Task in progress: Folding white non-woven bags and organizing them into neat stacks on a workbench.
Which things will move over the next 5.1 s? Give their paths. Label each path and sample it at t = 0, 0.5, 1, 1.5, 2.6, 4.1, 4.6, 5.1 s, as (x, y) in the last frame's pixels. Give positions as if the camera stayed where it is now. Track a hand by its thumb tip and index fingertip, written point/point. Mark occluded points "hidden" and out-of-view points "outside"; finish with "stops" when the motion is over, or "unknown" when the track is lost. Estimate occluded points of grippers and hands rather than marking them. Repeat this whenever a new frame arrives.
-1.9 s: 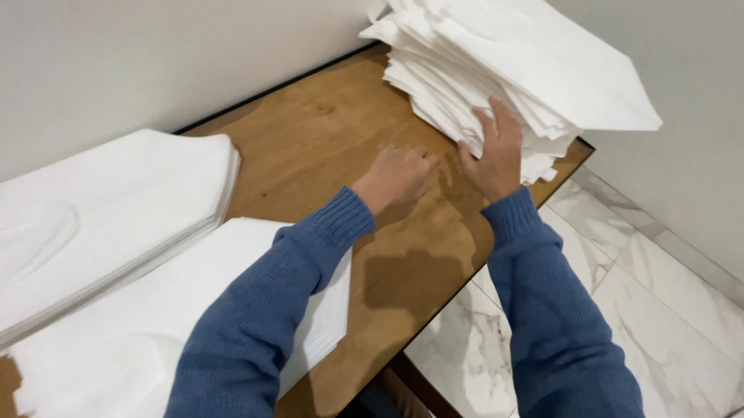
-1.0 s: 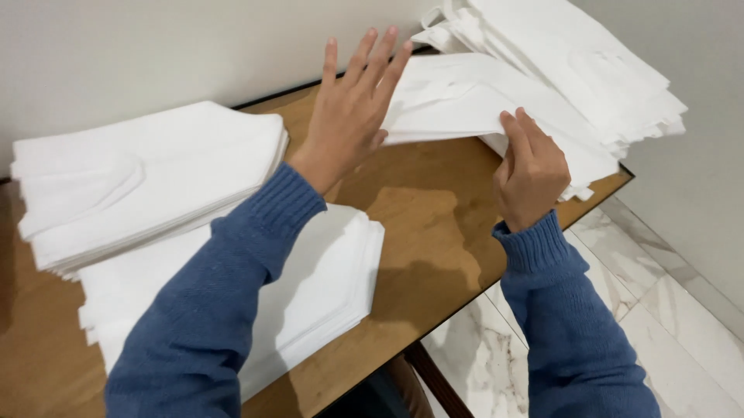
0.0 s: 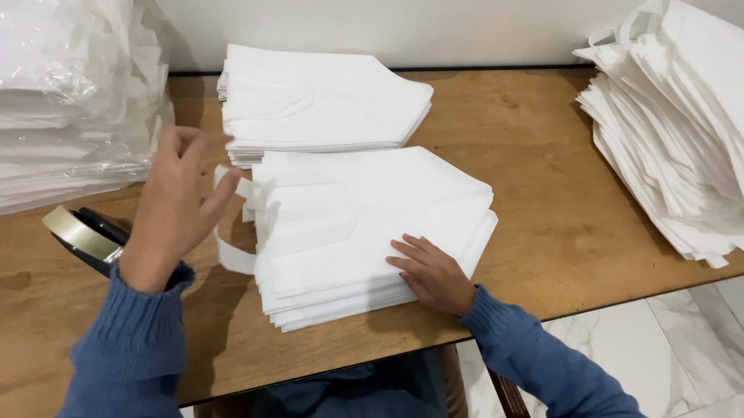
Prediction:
white non-woven bag: (366, 218) (367, 217) (398, 207) (398, 207) hidden hidden hidden hidden
white non-woven bag: hidden hidden outside outside (461, 153) (332, 197) stops
white non-woven bag: hidden hidden hidden hidden outside outside outside (638, 107)
left hand: (235, 168)/(225, 134) (326, 226)/(332, 208) (502, 203)/(496, 190) (633, 193)/(642, 184) (414, 84)/(410, 55) (610, 199)/(616, 185) (586, 167)/(598, 139) (624, 67)/(637, 76)
right hand: (403, 271)/(388, 260) (399, 281)/(385, 264) (456, 231)/(463, 203) (707, 177)/outside (560, 162)/(568, 132) (719, 150)/outside (719, 145)/(719, 128) outside

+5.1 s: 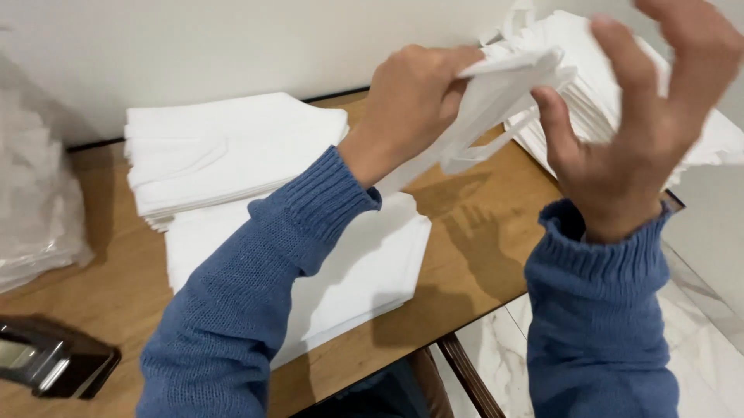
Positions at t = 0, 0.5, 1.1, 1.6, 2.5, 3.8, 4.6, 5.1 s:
white non-woven bag: (488, 104) (300, 129) (278, 233) (294, 222) (294, 222) hidden hidden hidden
white non-woven bag: hidden (626, 85) (626, 85) (626, 85) (677, 61) (308, 243) (293, 237) (295, 236)
stack of folded white bags: (325, 313) (325, 313) (325, 313) (325, 313) (325, 313) (325, 313) (325, 313) (285, 253)
unfolded white non-woven bag: hidden hidden hidden hidden (639, 120) (549, 210) stops
left hand: (457, 77)/(469, 82) (200, 183)/(134, 113) (425, 218)/(421, 192) (533, 192)/(531, 171) (582, 148)/(604, 69) (302, 274)/(290, 245) (393, 221)/(390, 210) (392, 230)/(372, 204)
right hand: (530, 82)/(588, 35) (356, 214)/(310, 184) (320, 317)/(305, 289) (621, 175)/(661, 139) outside (334, 315)/(321, 291) (395, 232)/(407, 215) (396, 206)/(408, 184)

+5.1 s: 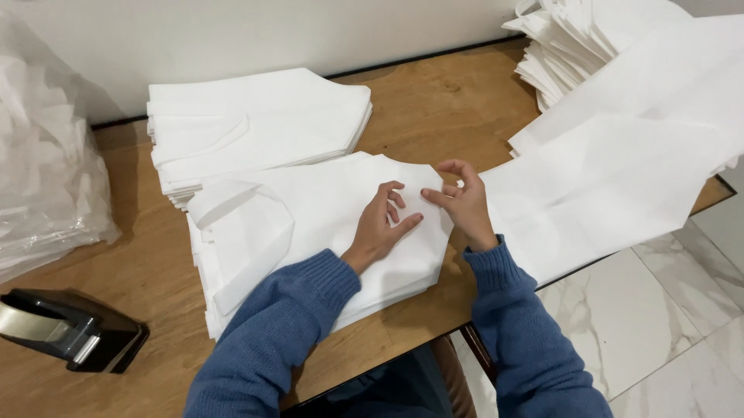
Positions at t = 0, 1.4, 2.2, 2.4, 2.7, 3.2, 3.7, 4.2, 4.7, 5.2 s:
left hand: (421, 216)/(400, 189) (398, 215)/(379, 176) (388, 219)/(380, 182) (398, 217)/(384, 180) (417, 217)/(389, 181) (394, 214)/(380, 183) (410, 215)/(391, 181) (402, 214)/(389, 183) (413, 214)/(396, 181) (410, 215)/(395, 182)
right hand: (425, 191)/(439, 167) (422, 207)/(441, 191) (422, 202)/(434, 190) (422, 194)/(430, 184) (419, 201)/(422, 170) (424, 198)/(434, 183) (421, 192)/(412, 189) (427, 202)/(434, 194) (418, 195)/(426, 177) (426, 201)/(437, 188)

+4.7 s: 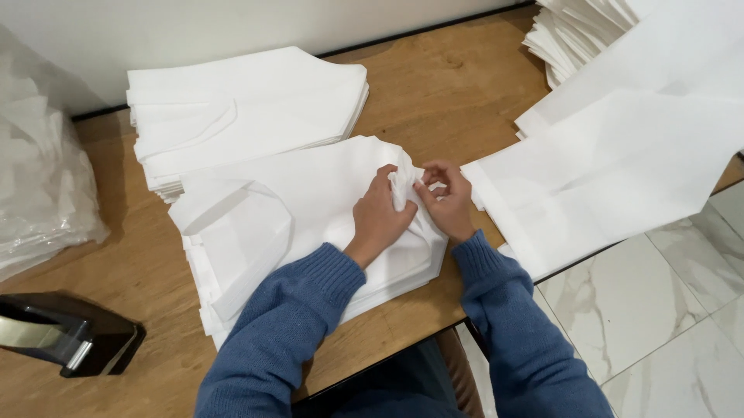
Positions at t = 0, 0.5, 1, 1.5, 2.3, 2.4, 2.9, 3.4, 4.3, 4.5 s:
left hand: (414, 204)/(395, 168) (410, 205)/(394, 170) (423, 206)/(395, 168) (412, 205)/(392, 168) (430, 207)/(397, 165) (427, 207)/(396, 168) (417, 207)/(395, 170) (419, 206)/(395, 169) (220, 226)/(175, 230) (227, 238)/(183, 239)
right hand: (419, 182)/(427, 163) (428, 188)/(439, 173) (431, 181)/(428, 166) (433, 188)/(440, 179) (457, 175)/(434, 158) (453, 176)/(433, 158) (434, 188)/(436, 173) (437, 186)/(429, 171) (425, 159)/(433, 168) (398, 195)/(419, 178)

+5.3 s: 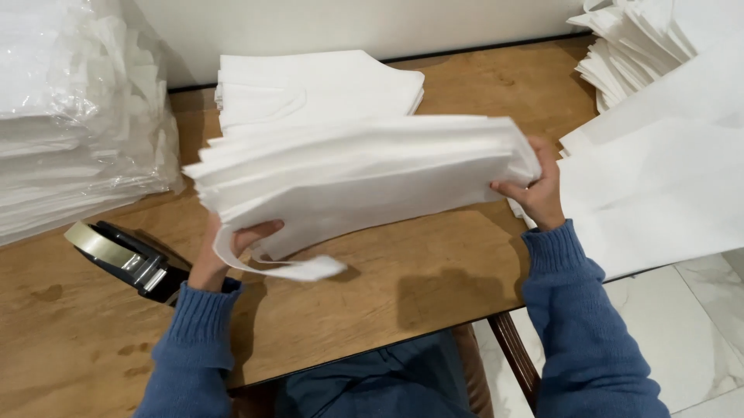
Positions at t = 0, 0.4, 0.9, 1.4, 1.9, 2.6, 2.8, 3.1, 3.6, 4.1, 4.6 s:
stack of folded white bags: (366, 180) (361, 176) (355, 175) (351, 163) stops
left hand: (284, 231)/(264, 174) (273, 224)/(207, 150) (256, 271)/(208, 162) (262, 208)/(197, 155) (264, 203)/(190, 149) (268, 277)/(182, 154) (286, 214)/(168, 154) (267, 226)/(210, 178) (245, 212)/(151, 122) (296, 225)/(216, 191) (265, 208)/(143, 149)
right hand: (490, 182)/(516, 140) (475, 195)/(486, 132) (473, 181)/(485, 138) (470, 175)/(482, 136) (475, 176)/(486, 141) (477, 175)/(486, 148) stops

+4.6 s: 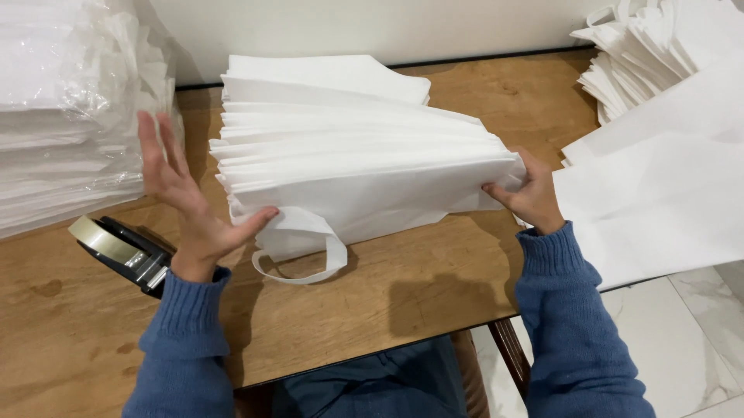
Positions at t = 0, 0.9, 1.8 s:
stack of folded white bags: (363, 166) (368, 180) (400, 251)
left hand: (274, 208)/(160, 146) (272, 190)/(247, 142) (296, 310)/(286, 259)
right hand: (484, 184)/(493, 157) (480, 180)/(498, 135) (513, 209)/(514, 196)

